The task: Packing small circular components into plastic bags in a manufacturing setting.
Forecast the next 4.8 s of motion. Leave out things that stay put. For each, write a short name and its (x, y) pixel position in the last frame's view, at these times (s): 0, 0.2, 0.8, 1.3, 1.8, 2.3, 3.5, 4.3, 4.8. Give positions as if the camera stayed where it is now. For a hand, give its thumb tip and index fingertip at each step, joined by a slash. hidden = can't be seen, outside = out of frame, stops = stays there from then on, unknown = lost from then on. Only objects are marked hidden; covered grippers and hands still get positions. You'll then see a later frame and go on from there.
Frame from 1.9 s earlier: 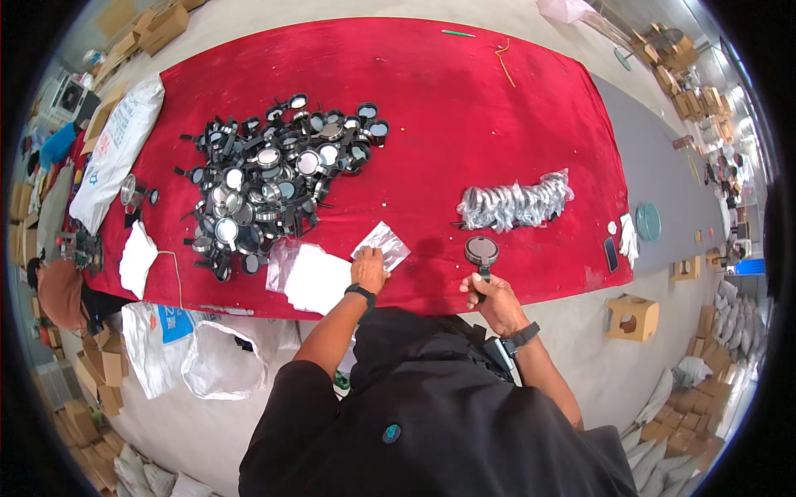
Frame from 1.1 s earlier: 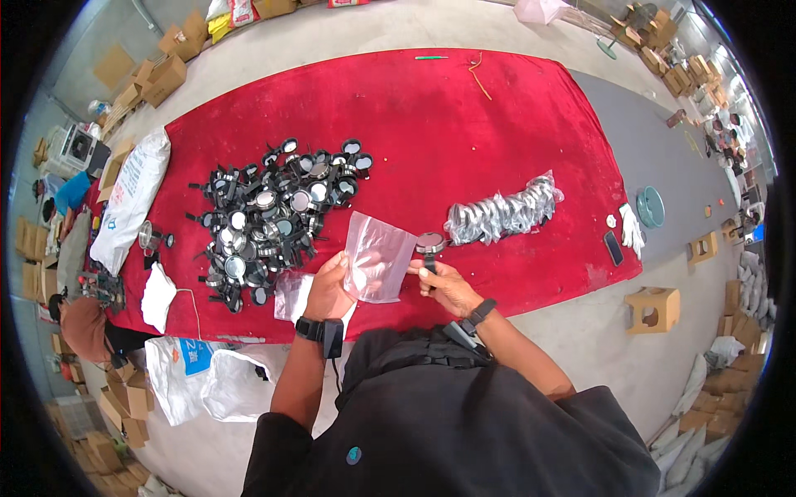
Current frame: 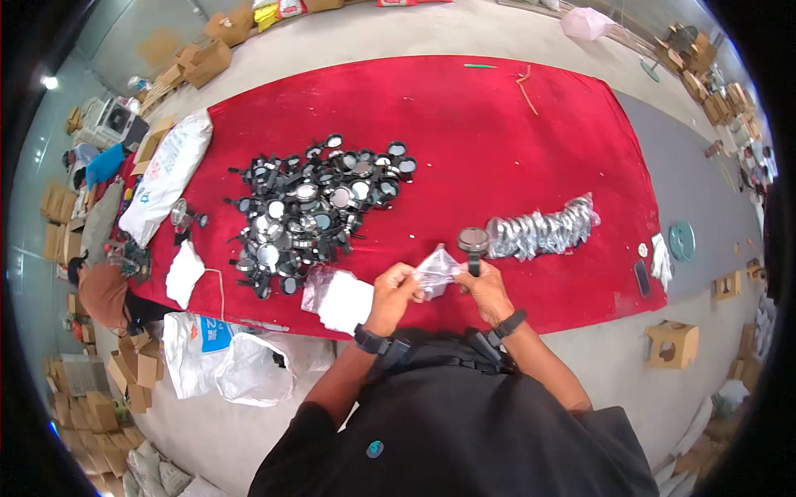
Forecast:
round metal strainer with black handle: (473, 242) (482, 244) (457, 276) (463, 262) (451, 253) (473, 225) (479, 238) stops
clear plastic bag: (435, 271) (428, 271) (448, 275) (462, 263) (451, 251) (473, 224) (479, 238) stops
left hand: (420, 276)/(422, 280) (412, 270)/(414, 277) (430, 275)/(430, 277) (440, 283)/(439, 280) (449, 281)/(442, 281) (465, 247)/(467, 244) (359, 200)/(358, 206) (384, 216)/(381, 209) (406, 254)/(414, 257)
right hand: (452, 268)/(455, 272) (483, 269)/(490, 285) (459, 300)/(468, 313) (459, 285)/(460, 298) (451, 288)/(452, 282) (505, 312)/(510, 299) (482, 312)/(481, 309) (488, 322)/(487, 320) (451, 274)/(434, 283)

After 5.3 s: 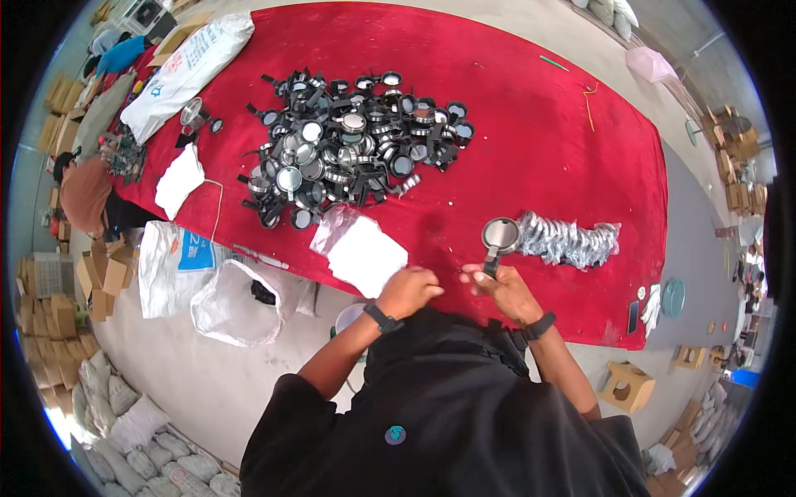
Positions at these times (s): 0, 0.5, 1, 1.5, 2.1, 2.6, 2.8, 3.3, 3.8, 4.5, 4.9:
round metal strainer with black handle: (499, 237) (503, 247) (468, 231) (486, 220) (512, 217) (538, 221) (547, 222) (532, 222) (508, 218) (520, 225) (533, 232)
clear plastic bag: (333, 230) (334, 228) (395, 220) (440, 254) (431, 235) (454, 239) (482, 233) (466, 234) (451, 246) (463, 259) (469, 247)
clear plastic bag: hidden hidden hidden hidden hidden (382, 225) (369, 233) (359, 228) stops
left hand: (439, 288)/(430, 285) (350, 253)/(347, 252) (400, 255)/(396, 256) (401, 234)/(398, 230) (421, 234)/(423, 224) (379, 215)/(378, 228) (362, 235)/(350, 233) (444, 226)/(451, 223) (467, 234)/(461, 239) (460, 242)/(456, 251) (455, 244)/(444, 252)
right hand: (476, 274)/(466, 271) (480, 280)/(476, 293) (438, 269)/(437, 263) (460, 244)/(461, 247) (475, 246)/(480, 253) (503, 234)/(513, 248) (522, 224)/(529, 235) (507, 228)/(515, 235) (466, 254)/(469, 251) (475, 253)/(475, 257) (496, 242)/(496, 253)

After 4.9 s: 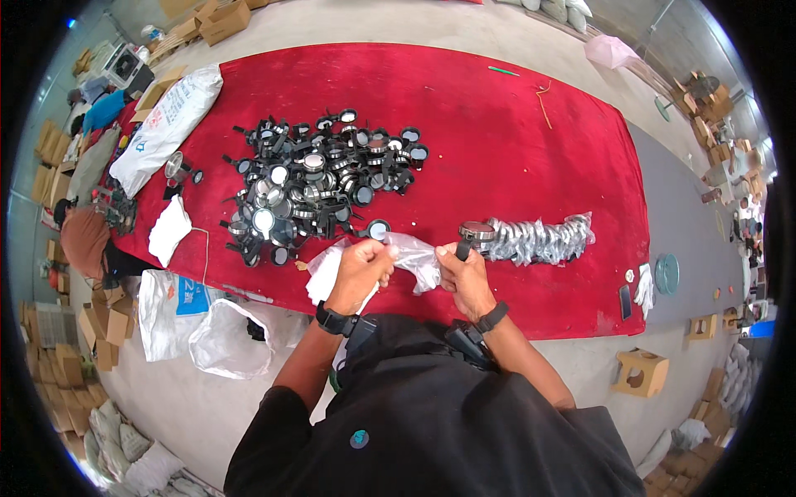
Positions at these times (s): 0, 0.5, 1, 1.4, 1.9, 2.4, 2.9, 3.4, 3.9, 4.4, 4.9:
round metal strainer with black handle: (475, 234) (468, 247) (482, 251) (483, 253) (439, 289) (446, 267) (485, 256) (483, 260) (473, 227) (484, 218) (482, 221)
clear plastic bag: (413, 257) (418, 240) (426, 252) (429, 248) (442, 254) (457, 258) (484, 257) (484, 260) (473, 227) (484, 218) (482, 221)
left hand: (401, 256)/(393, 265) (428, 267)/(422, 262) (404, 254)/(402, 259) (404, 255)/(403, 248) (423, 254)/(421, 251) (442, 270)/(447, 259) (448, 281)/(442, 282) (469, 282)/(457, 271) (458, 248)/(462, 244) (475, 242)/(478, 238) (396, 184)/(387, 175)
right hand: (440, 249)/(441, 259) (442, 250)/(441, 257) (456, 248)/(462, 258) (463, 258)/(463, 276) (459, 324)/(446, 345) (434, 298)/(441, 309) (448, 275)/(444, 277) (452, 284)/(442, 280) (505, 281)/(505, 281) (510, 244)/(507, 248) (508, 291)/(506, 291)

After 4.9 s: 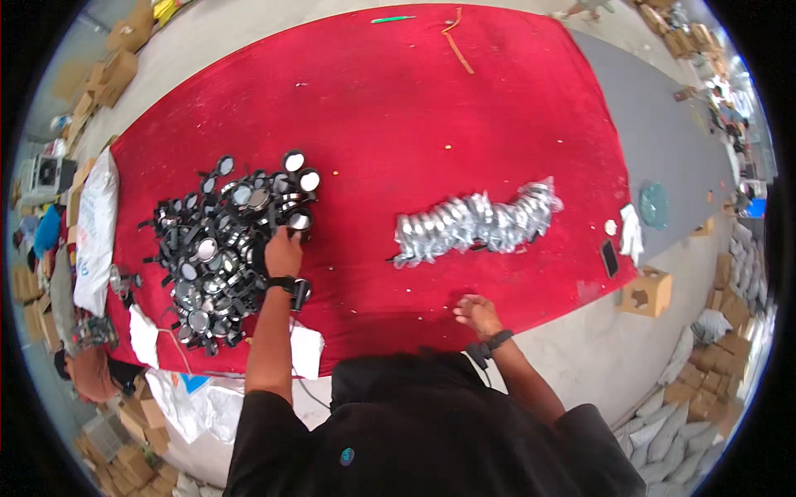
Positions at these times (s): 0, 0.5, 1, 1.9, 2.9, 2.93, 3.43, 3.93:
round metal strainer with black handle: hidden (322, 288) (336, 339) (351, 339) (313, 339) (311, 341) (376, 304) (354, 323)
clear plastic bag: (279, 322) (279, 322) (279, 322) (278, 328) (302, 363) (304, 366) (338, 381) (343, 374)
left hand: (302, 231)/(289, 224) (314, 287)/(319, 286) (356, 365)/(361, 366) (283, 343)/(282, 342) (265, 376)/(289, 362) (255, 373)/(285, 358) (308, 375)/(308, 377) (335, 375)/(336, 373)
right hand: (467, 301)/(467, 297) (396, 323)/(387, 325) (339, 351)/(331, 358) (353, 352)/(349, 355) (317, 363)/(316, 358) (318, 365)/(319, 362) (361, 343)/(372, 339) (348, 357)/(346, 349)

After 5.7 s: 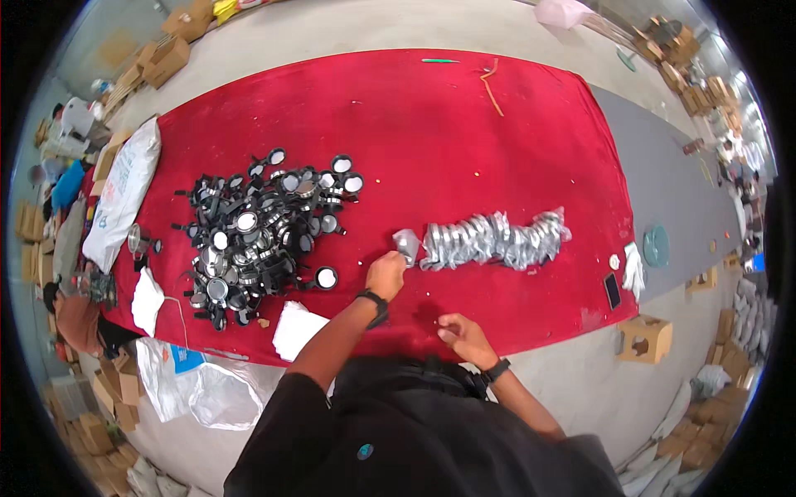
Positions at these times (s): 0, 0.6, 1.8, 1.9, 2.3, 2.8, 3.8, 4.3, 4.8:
round metal strainer with black handle: (407, 247) (424, 250) stops
clear plastic bag: (407, 245) (424, 250) stops
round metal strainer with black handle: hidden hidden (393, 302) (393, 305) (390, 306) (313, 292) (315, 302) (333, 287) (342, 288)
clear plastic bag: hidden hidden hidden hidden hidden (285, 334) (283, 336) (300, 327) (296, 333)
white stack of plastic bags: (298, 331) (298, 331) (298, 331) (298, 331) (306, 337) (280, 353) (279, 367) (283, 361) (274, 356)
left hand: (398, 270)/(400, 266) (352, 229)/(342, 220) (318, 344)/(306, 341) (313, 341)/(301, 335) (295, 338)/(293, 340) (290, 357)/(288, 358) (270, 343)/(270, 342) (274, 342)/(266, 348) (252, 334)/(253, 341)
right hand: (437, 332)/(438, 321) (448, 334)/(446, 328) (374, 336)/(370, 333) (375, 336)/(368, 336) (373, 338)/(367, 340) (295, 323)/(307, 326) (297, 332)/(303, 330) (316, 322)/(321, 326) (323, 322)/(336, 326)

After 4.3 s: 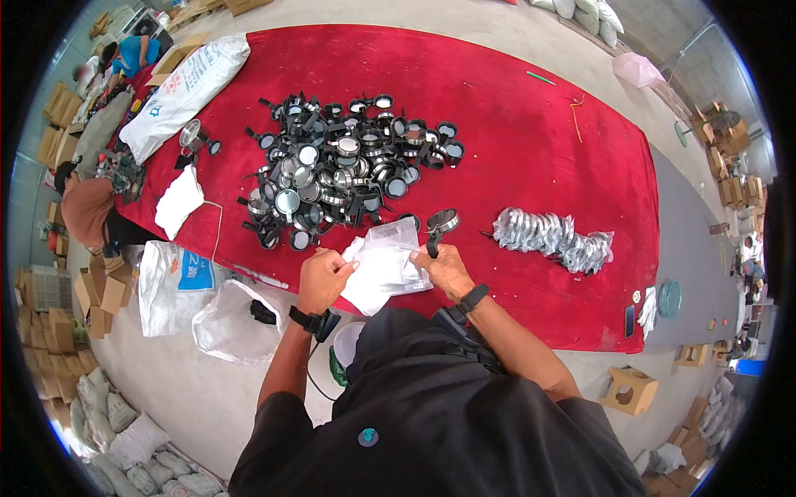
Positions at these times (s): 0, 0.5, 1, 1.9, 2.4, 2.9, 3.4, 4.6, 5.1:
round metal strainer with black handle: (442, 225) (439, 232) (442, 233) (477, 229) (474, 248) (502, 252) (512, 258) (465, 297) (488, 263)
clear plastic bag: (391, 256) (380, 263) (385, 251) (437, 262) (436, 270) (441, 274) (446, 273) (473, 248) (497, 253)
left hand: (355, 265)/(342, 270) (333, 251)/(331, 258) (342, 250)/(334, 254) (404, 256)/(409, 259) (442, 280)/(427, 281) (442, 272)/(430, 276) (436, 260)/(429, 269) (476, 266)/(468, 263) (490, 282)/(486, 279)
right hand: (411, 255)/(413, 261) (409, 261)/(418, 268) (411, 258)/(421, 268) (457, 254)/(450, 248) (446, 273)/(445, 280) (469, 268)/(472, 281) (481, 269)/(483, 281) (460, 335)/(470, 341) (470, 283)/(469, 298)

